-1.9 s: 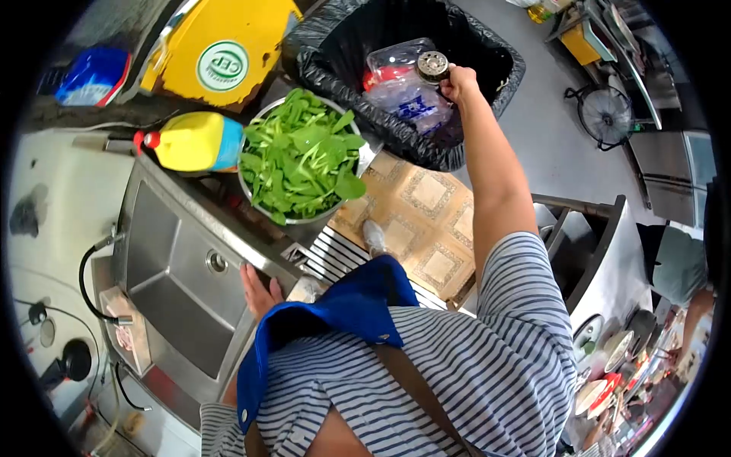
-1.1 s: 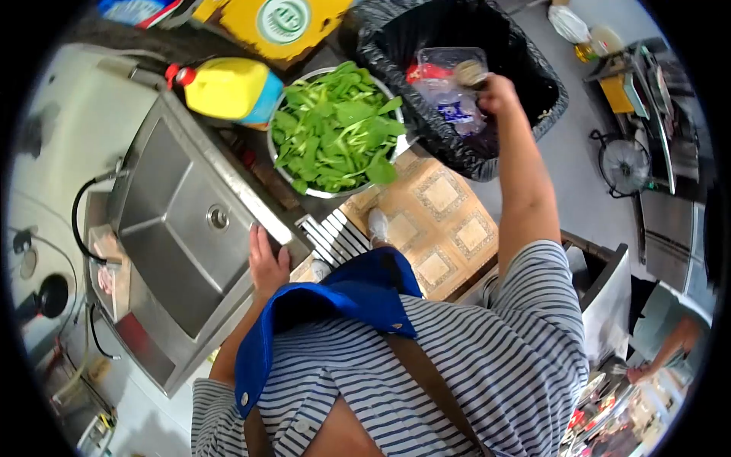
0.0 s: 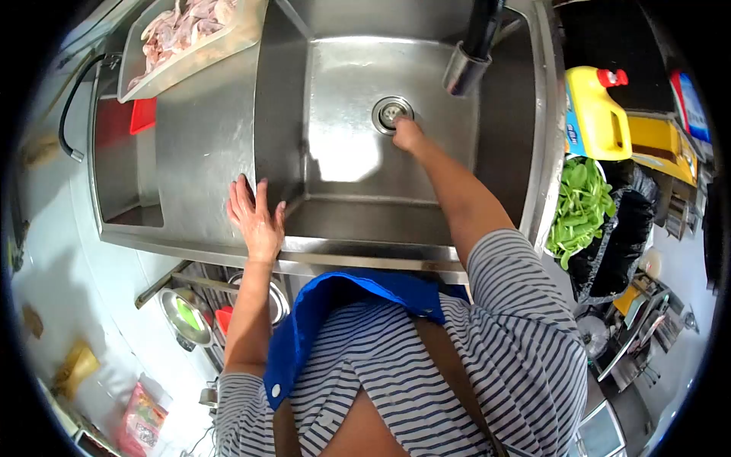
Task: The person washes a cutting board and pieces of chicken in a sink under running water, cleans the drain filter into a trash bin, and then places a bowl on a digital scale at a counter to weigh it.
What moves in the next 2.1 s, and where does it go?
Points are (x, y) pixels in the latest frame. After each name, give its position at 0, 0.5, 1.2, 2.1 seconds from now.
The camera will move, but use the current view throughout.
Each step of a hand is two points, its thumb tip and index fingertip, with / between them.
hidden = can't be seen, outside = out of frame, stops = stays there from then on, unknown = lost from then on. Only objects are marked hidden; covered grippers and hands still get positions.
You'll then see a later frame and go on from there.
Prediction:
left hand: (280, 203)/(263, 181) (304, 180)/(293, 162) (432, 66)/(447, 81) (415, 119)/(414, 119)
right hand: (398, 131)/(393, 124) (450, 4)/(442, 3) (423, 64)/(418, 65) (395, 100)/(393, 106)

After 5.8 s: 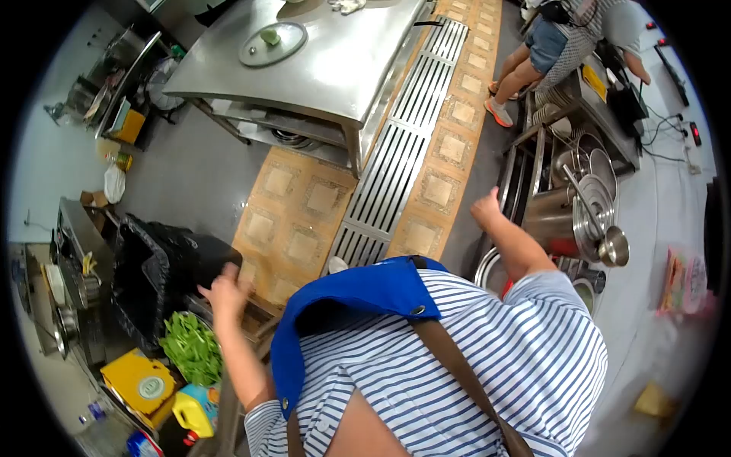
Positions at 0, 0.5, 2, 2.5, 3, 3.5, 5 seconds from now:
plain cream bowl: hidden outside outside outside (196, 52) (212, 43) (212, 43)
left hand: (234, 273)/(232, 265) (172, 230)/(172, 217) (206, 135)/(206, 130) (198, 144)/(198, 141) (154, 187)/(153, 183) (140, 156)/(141, 151) (118, 16)/(123, 11)
right hand: (465, 216)/(469, 214) (404, 197)/(404, 189) outside outside (216, 60)/(217, 64) (159, 102)/(166, 104) (172, 54)/(174, 54)

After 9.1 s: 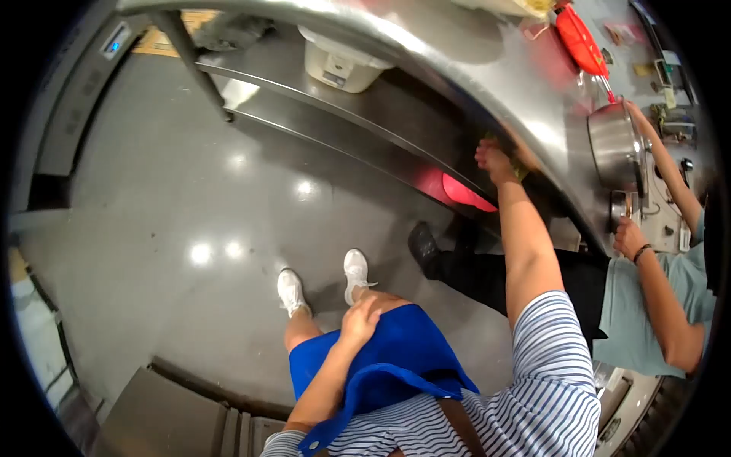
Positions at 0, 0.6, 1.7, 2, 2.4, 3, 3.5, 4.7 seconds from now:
white digital kitchen scale: hidden (500, 94) (607, 303) (648, 259) (626, 235) (624, 233) (631, 231) (631, 234)
left hand: (377, 314)/(372, 300) (392, 280)/(389, 270) (366, 291)/(372, 265) (524, 239)/(521, 219) (594, 197)/(589, 190) (614, 236)/(609, 231) (620, 251)/(623, 233) (620, 268)/(619, 250)
right hand: (480, 147)/(478, 142) (504, 108)/(493, 110) (588, 352)/(585, 353) (625, 302)/(623, 302) (619, 267)/(616, 268) (620, 259)/(616, 259) (623, 260)/(624, 254) (624, 261)/(626, 250)

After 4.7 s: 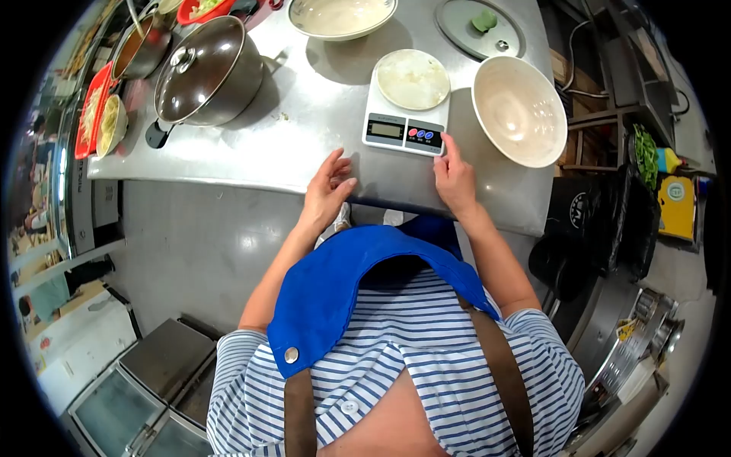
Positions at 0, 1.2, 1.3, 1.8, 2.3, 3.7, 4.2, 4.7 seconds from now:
plain cream bowl: (519, 111) (519, 111) (519, 111) (520, 111) (550, 122) (416, 63) stops
white bowl with blue patterned rim: (342, 14) (342, 14) (342, 14) (343, 6) (318, 8) stops
left hand: (352, 183)/(340, 152) (318, 196)/(316, 182) (319, 179)/(317, 164) (329, 28)/(351, 33) (314, 79)/(322, 75) (292, 166)/(298, 158) (310, 176)/(315, 168) (312, 177)/(316, 169)
right hand: (438, 159)/(443, 136) (509, 168)/(498, 164) (530, 167)/(515, 163) (530, 158)/(523, 153) (549, 177)/(548, 166) (467, 157)/(464, 148) (438, 174)/(437, 148) (430, 164)/(428, 138)

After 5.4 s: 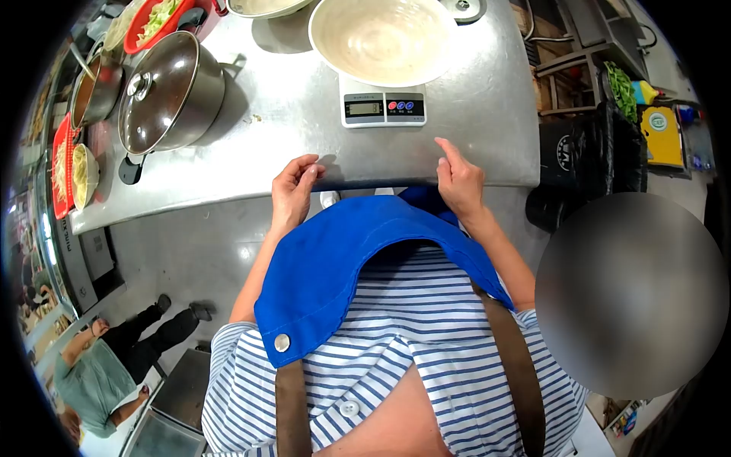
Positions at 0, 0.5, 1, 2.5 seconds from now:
left hand: (314, 169)/(317, 158) (321, 171)/(322, 162) (264, 246)/(263, 239) (208, 246)/(208, 245)
right hand: (445, 162)/(440, 141) (430, 150)/(423, 129) (303, 203)/(283, 202) (223, 195)/(222, 191)

